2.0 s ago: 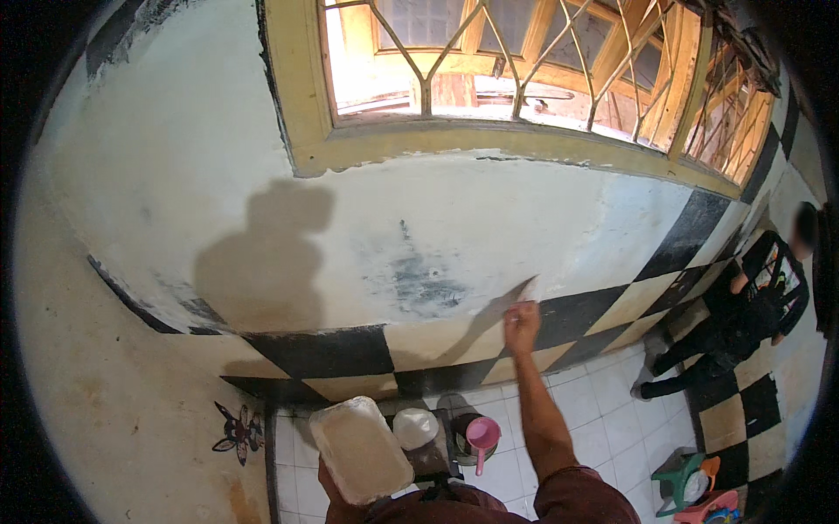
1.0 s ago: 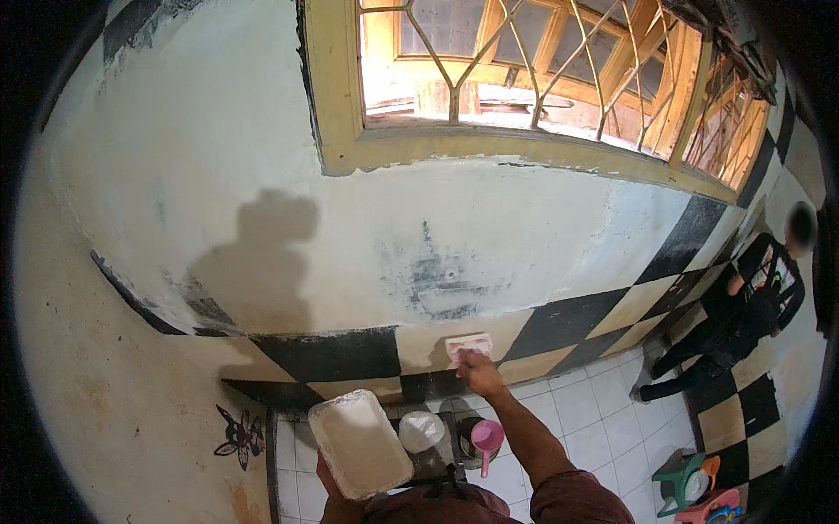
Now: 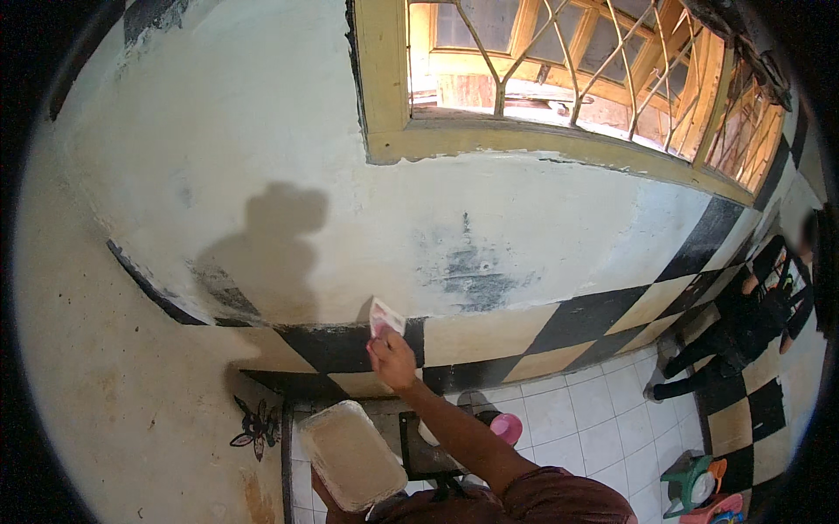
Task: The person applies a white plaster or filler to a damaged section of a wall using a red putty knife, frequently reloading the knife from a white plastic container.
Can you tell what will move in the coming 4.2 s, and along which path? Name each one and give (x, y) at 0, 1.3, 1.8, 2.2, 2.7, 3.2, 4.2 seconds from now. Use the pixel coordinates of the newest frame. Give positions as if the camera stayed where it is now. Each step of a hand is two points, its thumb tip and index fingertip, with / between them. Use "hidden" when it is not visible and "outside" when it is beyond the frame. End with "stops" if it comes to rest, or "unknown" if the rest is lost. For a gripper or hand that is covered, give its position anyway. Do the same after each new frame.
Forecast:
red putty knife: (385, 320) (485, 343) (538, 295) (418, 329) (478, 338) (533, 295) (488, 283)
white plastic plaster container: (351, 455) (378, 447) (386, 444) (383, 445) (381, 447) (378, 448) hidden
left hand: (313, 458)/(341, 434) (338, 449)/(361, 430) (334, 446)/(369, 423) unknown
right hand: (373, 345)/(378, 344) (484, 367)/(481, 358) (511, 311)/(513, 312) (403, 354)/(407, 354) (473, 361)/(472, 350) (506, 311)/(507, 309) (462, 294)/(467, 293)

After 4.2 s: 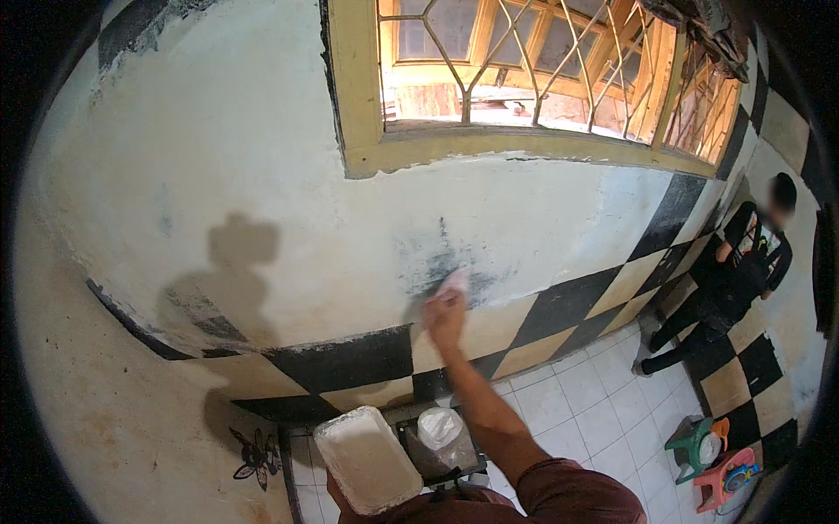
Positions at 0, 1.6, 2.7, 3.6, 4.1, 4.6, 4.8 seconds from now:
red putty knife: (454, 284) (456, 363) (461, 400) (461, 377) (461, 389) stops
white plastic plaster container: hidden (395, 446) (436, 420) (426, 400) stops
right hand: (431, 299)/(435, 297) (475, 358)/(472, 352) (462, 393)/(463, 389) (476, 364)/(468, 361) (472, 373)/(468, 377) stops

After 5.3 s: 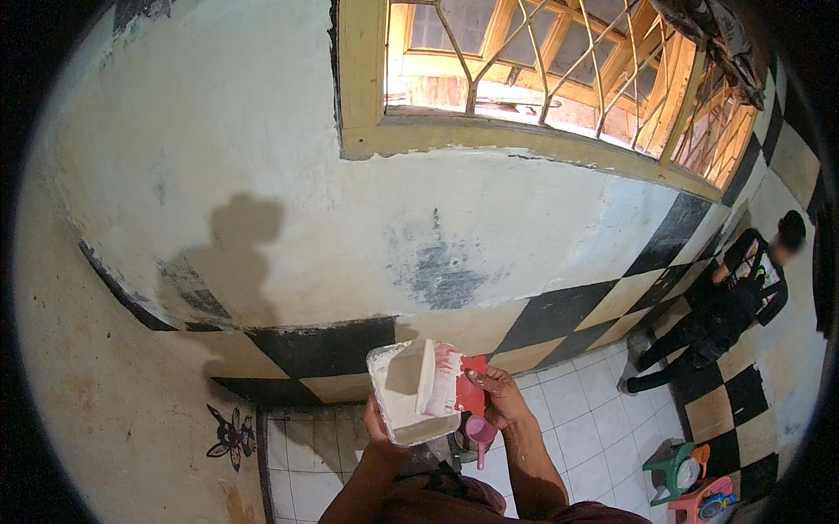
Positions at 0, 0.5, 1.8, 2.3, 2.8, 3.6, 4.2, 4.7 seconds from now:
red putty knife: (451, 381) (457, 329) (459, 310) (478, 254) (488, 306) (504, 308) (491, 330) (523, 256)
white plastic plaster container: (412, 393) (374, 395) (338, 440) (336, 441) (353, 438) (367, 435) (370, 432) (363, 430)
left hand: (373, 392)/(396, 374) (332, 399)/(358, 377) (300, 446)/(321, 418) (296, 446)/(320, 419) (315, 446)/(333, 418) (326, 438)/(349, 414) (330, 438)/(350, 412) (321, 436)/(342, 410)
right hand: (471, 371)/(464, 368) (472, 334)/(470, 334) (471, 302)/(467, 304) (496, 260)/(492, 259) (501, 298)/(498, 301) (513, 299)/(507, 303) (502, 320)/(499, 318) (534, 269)/(530, 259)

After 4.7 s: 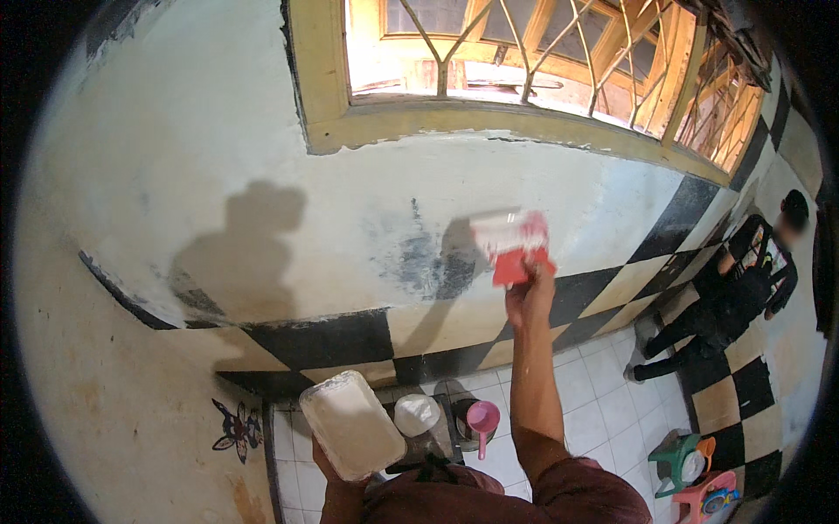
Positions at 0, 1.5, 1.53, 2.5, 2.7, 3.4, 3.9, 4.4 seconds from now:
red putty knife: (514, 245) (483, 296) (482, 306) (500, 329) (490, 303) (423, 341) (518, 288) (399, 341)
white plastic plaster container: (351, 424) (354, 431) (354, 430) (365, 424) (353, 427) (333, 418) (349, 426) (330, 430)
left hand: (310, 430)/(331, 404) (310, 439)/(332, 412) (310, 438)/(333, 411) (324, 427)/(347, 404) (309, 434)/(335, 407) (292, 421)/(315, 397) (308, 426)/(331, 401) (290, 431)/(312, 406)
right hand: (525, 259)/(522, 247) (495, 297)/(493, 294) (492, 305)/(490, 303) (496, 327)/(494, 328) (481, 319)/(484, 323) (416, 359)/(421, 360) (503, 302)/(508, 298) (397, 353)/(399, 352)

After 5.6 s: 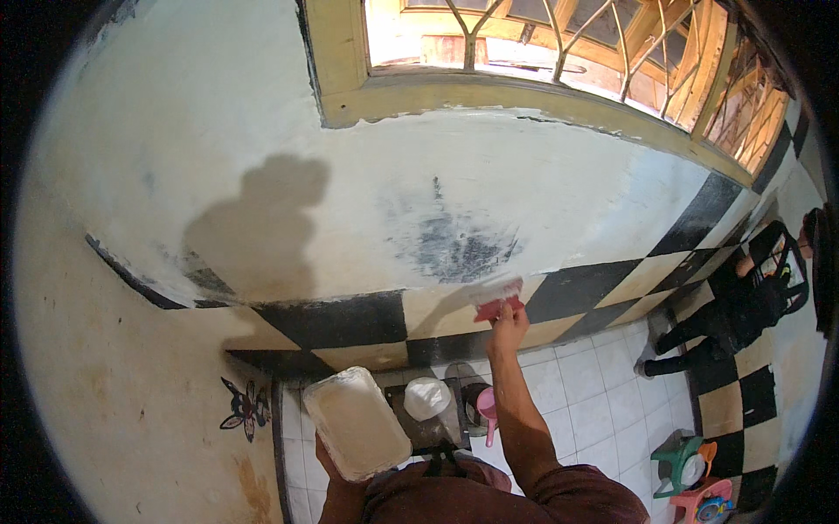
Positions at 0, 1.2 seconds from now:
red putty knife: (497, 299) (445, 358)
white plastic plaster container: (355, 423) (369, 406)
left hand: (316, 425)/(342, 401) (328, 403)/(356, 382)
right hand: (509, 299)/(504, 301) (473, 351)/(471, 344)

